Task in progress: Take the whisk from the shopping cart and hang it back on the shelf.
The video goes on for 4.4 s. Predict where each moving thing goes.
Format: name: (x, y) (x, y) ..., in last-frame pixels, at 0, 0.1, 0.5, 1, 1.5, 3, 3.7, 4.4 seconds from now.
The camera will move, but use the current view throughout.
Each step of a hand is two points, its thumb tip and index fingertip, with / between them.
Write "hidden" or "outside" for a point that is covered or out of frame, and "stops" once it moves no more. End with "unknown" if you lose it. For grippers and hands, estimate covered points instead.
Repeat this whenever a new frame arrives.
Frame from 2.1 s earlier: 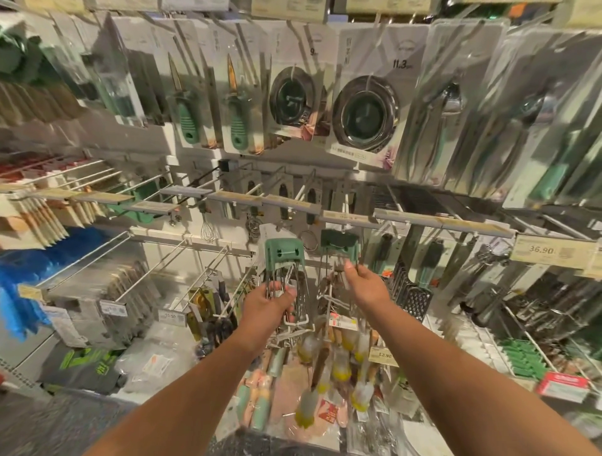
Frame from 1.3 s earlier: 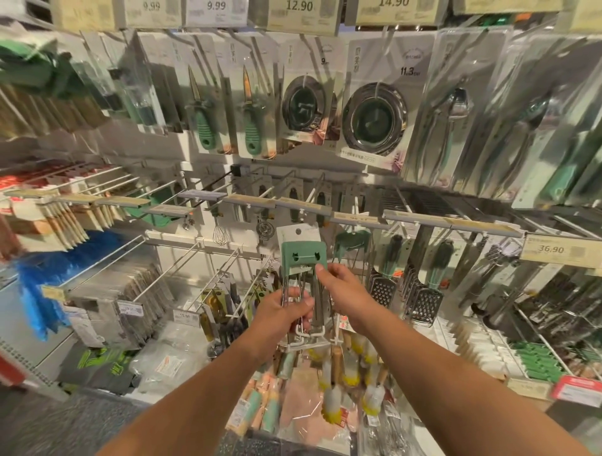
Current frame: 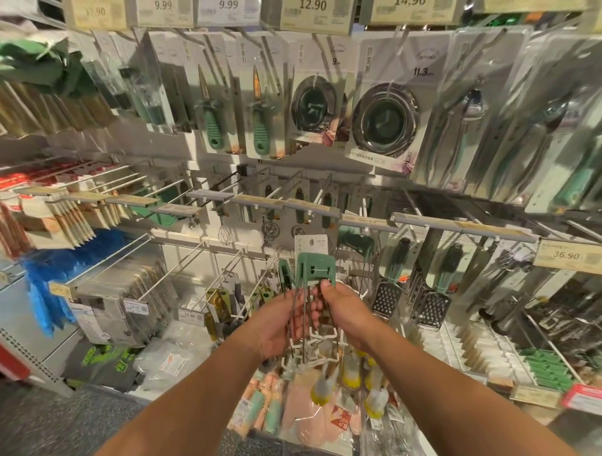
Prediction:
green-handled wire whisk: (315, 296) (315, 299) (335, 306) (343, 298) (360, 288) (358, 251) hidden hidden
green-handled wire whisk: hidden hidden (289, 291) (312, 293) (317, 288) (317, 280) (355, 295) (354, 270)
green-handled wire whisk: hidden hidden (274, 285) (291, 284) (295, 278) (282, 284) (315, 286) (304, 286)
left hand: (311, 292)/(323, 294) (315, 295)/(322, 297) (294, 295)/(297, 294) (312, 288)/(314, 291) (316, 284)/(316, 287) (308, 285)/(299, 293) (326, 282)/(332, 291) (318, 274)/(306, 288)
right hand: (320, 281)/(309, 298) (320, 282)/(306, 301) (337, 285)/(336, 300) (346, 284)/(348, 280) (370, 263)/(366, 272) (309, 263)/(317, 267) (373, 269)/(365, 286) (367, 243)/(370, 248)

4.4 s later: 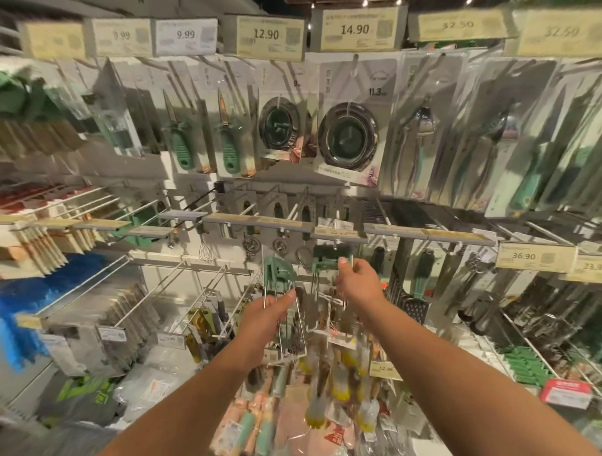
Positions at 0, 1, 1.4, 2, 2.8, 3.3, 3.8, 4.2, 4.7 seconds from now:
green-handled wire whisk: (331, 282) (339, 262) hidden hidden hidden hidden hidden hidden hidden
green-handled wire whisk: (283, 301) (305, 298) (323, 296) (329, 287) (331, 268) stops
left hand: (295, 288)/(283, 303) (299, 295)/(297, 319) (307, 292)/(319, 305) (308, 283)/(308, 286) (303, 303)/(306, 310) (243, 404)/(246, 427) outside outside outside
right hand: (342, 254)/(346, 259) (315, 276)/(312, 283) (335, 280)/(336, 287) (342, 259)/(343, 271) (324, 299)/(331, 316) (280, 408)/(291, 427) outside outside outside

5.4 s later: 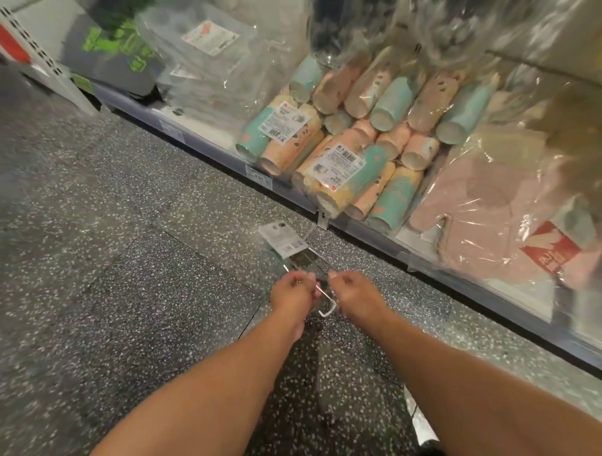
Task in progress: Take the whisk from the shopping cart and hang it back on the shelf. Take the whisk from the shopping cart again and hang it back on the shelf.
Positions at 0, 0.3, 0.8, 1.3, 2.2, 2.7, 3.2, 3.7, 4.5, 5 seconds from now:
green-handled wire whisk: (300, 266) (305, 198) hidden hidden hidden hidden hidden hidden hidden hidden
left hand: (314, 278)/(315, 279) (327, 210)/(322, 218) unknown
right hand: (329, 272)/(330, 290) (348, 178)/(342, 204) unknown

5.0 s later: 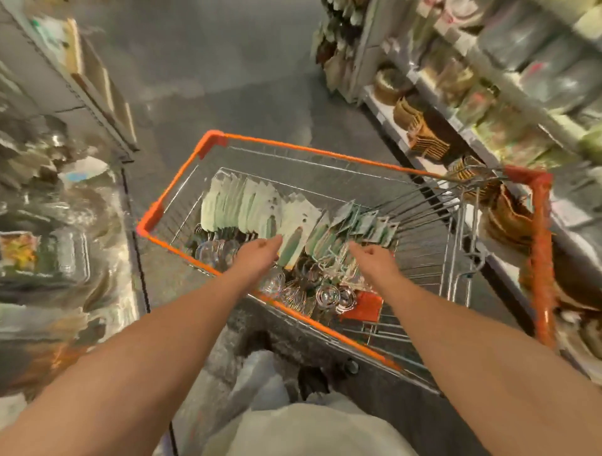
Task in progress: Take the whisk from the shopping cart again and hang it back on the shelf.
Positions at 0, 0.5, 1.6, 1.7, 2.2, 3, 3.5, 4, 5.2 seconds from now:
green-handled wire whisk: (383, 240) (383, 240) (383, 248) (382, 249) (382, 222) (235, 158) (8, 336) outside hidden
green-handled wire whisk: (371, 237) (371, 237) (373, 242) (372, 243) (372, 218) (223, 161) outside outside hidden
green-handled wire whisk: (358, 234) (358, 234) (362, 238) (361, 239) (361, 216) (214, 167) outside outside hidden
bunch of green-handled wire whisks: (340, 233) (340, 233) (349, 233) (348, 234) (345, 212) (196, 175) outside outside hidden
left hand: (279, 234)/(277, 249) (334, 219)/(324, 227) (361, 256)/(360, 248) (359, 257)/(359, 252) (370, 228)/(359, 228) (243, 188)/(233, 179) (58, 344)/(42, 348) outside unknown
right hand: (352, 241)/(355, 260) (389, 236)/(383, 250) (395, 238)/(380, 257) (395, 240)/(378, 258) (401, 212)/(374, 225) (255, 148)/(237, 171) outside/(23, 328) outside unknown

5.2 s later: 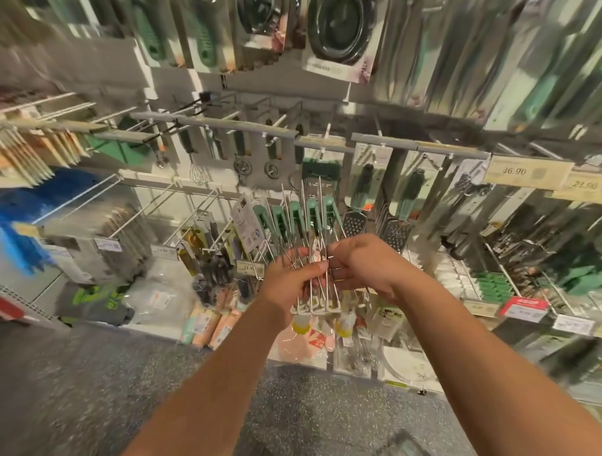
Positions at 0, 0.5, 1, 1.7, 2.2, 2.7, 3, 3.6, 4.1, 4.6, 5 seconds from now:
green-handled wire whisk: (331, 240) (334, 239) (324, 236) (323, 224) (328, 229) (339, 240) (332, 236) (309, 218) (315, 204) (319, 202) (312, 190)
green-handled wire whisk: (316, 242) (316, 241) (308, 239) (307, 228) (306, 228) (297, 230) (295, 226) (277, 220) (269, 208) (262, 210) (271, 212)
green-handled wire whisk: (300, 244) (301, 243) (293, 242) (292, 232) (290, 231) (281, 232) (279, 229) (266, 224) (255, 215) (248, 215) (258, 219)
bunch of green-handled wire whisks: (277, 244) (278, 245) (271, 246) (269, 234) (265, 233) (259, 234) (258, 228) (245, 221) (234, 213) (228, 214) (239, 218)
left hand: (327, 269)/(314, 253) (327, 270)/(314, 254) (329, 263)/(318, 247) (318, 258)/(315, 236) (317, 260)/(309, 237) (300, 253)/(297, 234) (300, 246)/(295, 230) (282, 243)/(281, 227) (272, 231)/(269, 216) (264, 237)/(259, 218) (282, 241)/(272, 219)
right hand: (332, 255)/(323, 261) (326, 253)/(333, 270) (323, 236)/(324, 256) (345, 213)/(335, 205) (316, 223)/(324, 217) (323, 224)/(327, 230) (323, 211)/(341, 224) (335, 190)/(339, 203) (337, 184)/(332, 194) (336, 181)/(337, 194) (326, 172)/(336, 179)

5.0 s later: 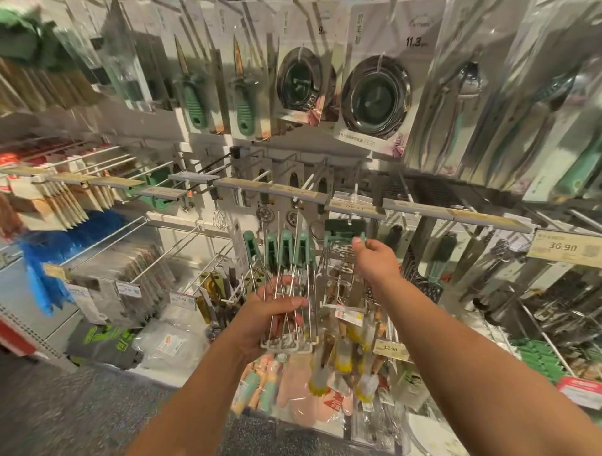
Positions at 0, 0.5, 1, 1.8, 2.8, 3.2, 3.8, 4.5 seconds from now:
green-handled wire whisk: (342, 256) (352, 245) (352, 245) (352, 245) hidden hidden hidden hidden
green-handled wire whisk: (303, 284) (323, 284) (323, 290) (335, 306) (355, 254) (351, 247) stops
green-handled wire whisk: (286, 284) (298, 279) (297, 284) (275, 277) (307, 269) (301, 273) (312, 288) (328, 283)
bunch of green-handled wire whisks: (266, 282) (277, 277) (275, 283) (251, 276) (282, 267) (278, 271) (283, 286) (276, 284)
left hand: (310, 311)/(299, 283) (313, 295)/(311, 282) (305, 285)/(316, 287) (286, 283)/(285, 277) (318, 276)/(317, 270) (311, 281)/(311, 275) (302, 280)/(324, 293) (294, 280)/(301, 292)
right hand: (355, 233)/(363, 238) (330, 249)/(321, 264) (328, 247)/(315, 260) (353, 268)/(344, 274) (363, 233)/(369, 250) (348, 259)/(361, 279) (320, 249)/(300, 265) (339, 247)/(333, 255)

